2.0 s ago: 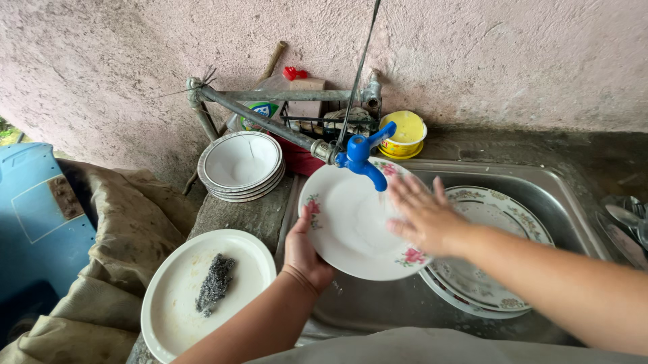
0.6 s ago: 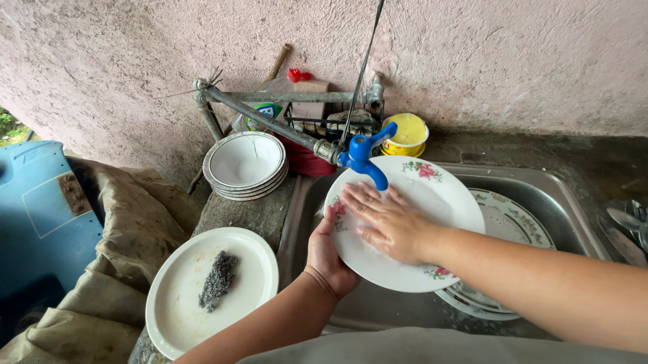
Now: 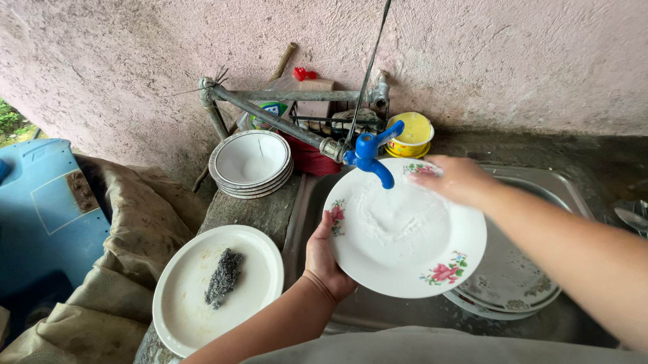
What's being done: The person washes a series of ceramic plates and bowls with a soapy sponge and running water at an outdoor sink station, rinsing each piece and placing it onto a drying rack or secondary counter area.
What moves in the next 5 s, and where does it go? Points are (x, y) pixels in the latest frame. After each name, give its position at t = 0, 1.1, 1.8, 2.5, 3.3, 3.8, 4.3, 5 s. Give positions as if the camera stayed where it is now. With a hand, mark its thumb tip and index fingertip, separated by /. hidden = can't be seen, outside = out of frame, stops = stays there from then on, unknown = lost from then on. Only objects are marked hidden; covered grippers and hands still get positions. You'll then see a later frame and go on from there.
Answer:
white plate with pink flowers: (403, 229) (392, 229) (341, 234) (420, 247) outside hidden hidden outside
blue tap handle: (382, 136) (377, 143) (461, 156) stops
left hand: (325, 210)/(364, 212) (354, 235)/(352, 238) (311, 233)/(311, 226) (361, 236)/(371, 246) (497, 250)/(503, 247) (554, 250)/(560, 247) outside outside
right hand: (416, 176)/(428, 164) (371, 148)/(375, 117) (397, 281)/(396, 281) (469, 238)/(460, 237) outside unknown

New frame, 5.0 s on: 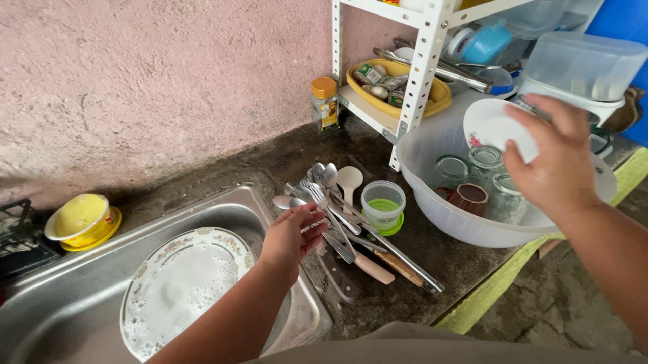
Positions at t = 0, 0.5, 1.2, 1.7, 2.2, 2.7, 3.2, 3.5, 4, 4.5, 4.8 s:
left hand: (302, 213)/(314, 208) (217, 245)/(227, 236) outside outside outside outside outside outside outside outside outside
right hand: (506, 146)/(507, 113) (331, 229)/(304, 202) (145, 330)/(113, 321) outside outside outside outside outside outside outside outside

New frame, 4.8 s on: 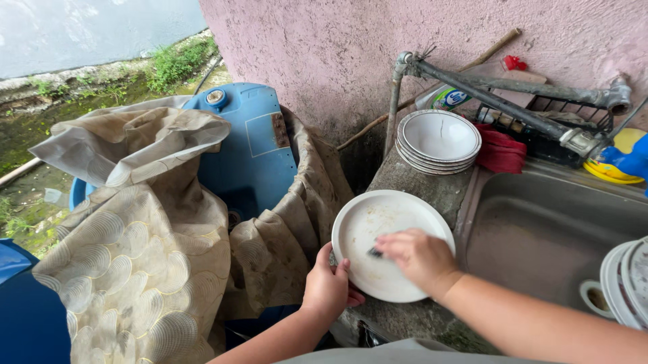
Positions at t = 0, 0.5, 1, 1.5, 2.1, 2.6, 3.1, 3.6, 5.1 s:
plain cream plate: (393, 244) (399, 250) (404, 255) (401, 257) (400, 257) (399, 259) (401, 257) (401, 259) (405, 256)
steel wool scrubber: (377, 252) (369, 271) (366, 270) hidden hidden hidden (363, 240) hidden hidden
left hand: (347, 260)/(336, 243) (350, 271)/(339, 248) (344, 274)/(331, 248) (342, 273)/(326, 249) (342, 271)/(328, 247) (343, 273)/(329, 248) (345, 275)/(331, 251) (359, 291)/(322, 245) (335, 274)/(324, 239)
right hand: (396, 250)/(381, 246) (380, 270)/(373, 267) (375, 266)/(365, 262) (388, 251)/(374, 216) (369, 273)/(357, 233) (377, 288)/(365, 245) (356, 281)/(345, 241) (383, 249)/(380, 207) (348, 284)/(337, 246)

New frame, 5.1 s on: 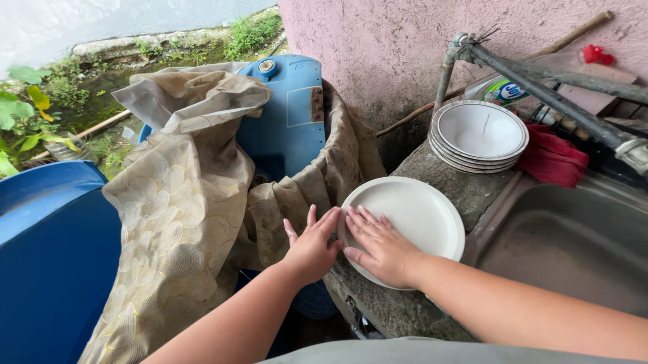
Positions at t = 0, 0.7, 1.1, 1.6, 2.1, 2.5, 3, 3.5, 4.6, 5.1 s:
plain cream plate: (402, 232) (403, 231) (398, 234) (399, 230) (397, 232) (398, 230) (402, 231) (435, 241) (615, 288) (608, 286)
left hand: (341, 245)/(339, 211) (343, 244)/(338, 217) (343, 244)/(338, 217) (338, 244)/(335, 218) (339, 243)/(335, 216) (338, 240)/(333, 220) (362, 247)/(349, 230) (397, 258)/(411, 255) (562, 311)/(570, 304) (562, 308)/(572, 302)
right hand: (350, 255)/(349, 219) (358, 268)/(352, 233) (415, 251)/(413, 205) (359, 277)/(351, 237) (402, 246)/(406, 198) (352, 258)/(347, 215) (404, 256)/(404, 217) (448, 251)/(445, 216) outside (642, 250)/(611, 247)

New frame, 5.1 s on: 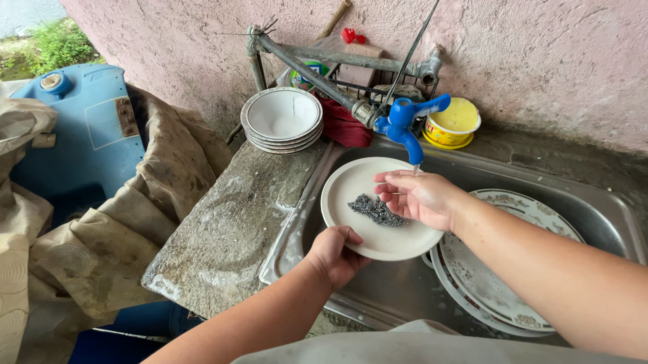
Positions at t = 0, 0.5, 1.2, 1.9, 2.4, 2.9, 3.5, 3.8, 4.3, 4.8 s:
plain cream plate: (384, 208) (388, 206) (384, 201) (408, 209) (413, 210) (414, 212) (415, 214) (412, 211) stops
left hand: (358, 237)/(368, 229) (361, 236)/(370, 229) (355, 227)/(366, 224) (366, 233)/(382, 230) (371, 233)/(386, 229) (372, 233)/(382, 230) (373, 235)/(382, 230) (370, 231)/(380, 227) stops
right hand: (391, 176)/(378, 179) (378, 215)/(362, 192) (390, 223)/(365, 206) (380, 209)/(358, 192) (373, 198)/(351, 175) (369, 210)/(345, 188) (368, 207)/(345, 187) (376, 196)/(359, 171) (379, 197)/(366, 175) (369, 201)/(359, 178)

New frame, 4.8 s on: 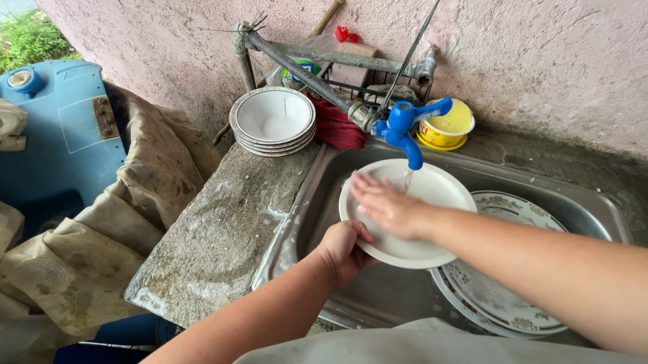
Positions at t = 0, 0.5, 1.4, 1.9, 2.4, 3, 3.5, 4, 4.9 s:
plain cream plate: (408, 213) (407, 210) (402, 211) (405, 209) (354, 183) (343, 181) (384, 208) (362, 186) (399, 209)
steel wool scrubber: hidden hidden (384, 174) (384, 182) (385, 190) hidden hidden (396, 161) (448, 169)
left hand: (369, 236)/(379, 232) (367, 231)/(375, 233) (364, 235)/(375, 230) (363, 208)/(383, 214) (308, 177)/(337, 185) (314, 176)/(323, 171) (321, 191)/(355, 198) (312, 188)/(336, 193) (356, 220)/(369, 225)
right hand: (366, 206)/(355, 182) (355, 215)/(347, 193) (385, 193)/(374, 161) (366, 201)/(356, 169) (394, 210)/(373, 182) (380, 215)/(379, 191) (359, 191)/(352, 156) (401, 178)/(391, 146) (435, 184)/(432, 155)

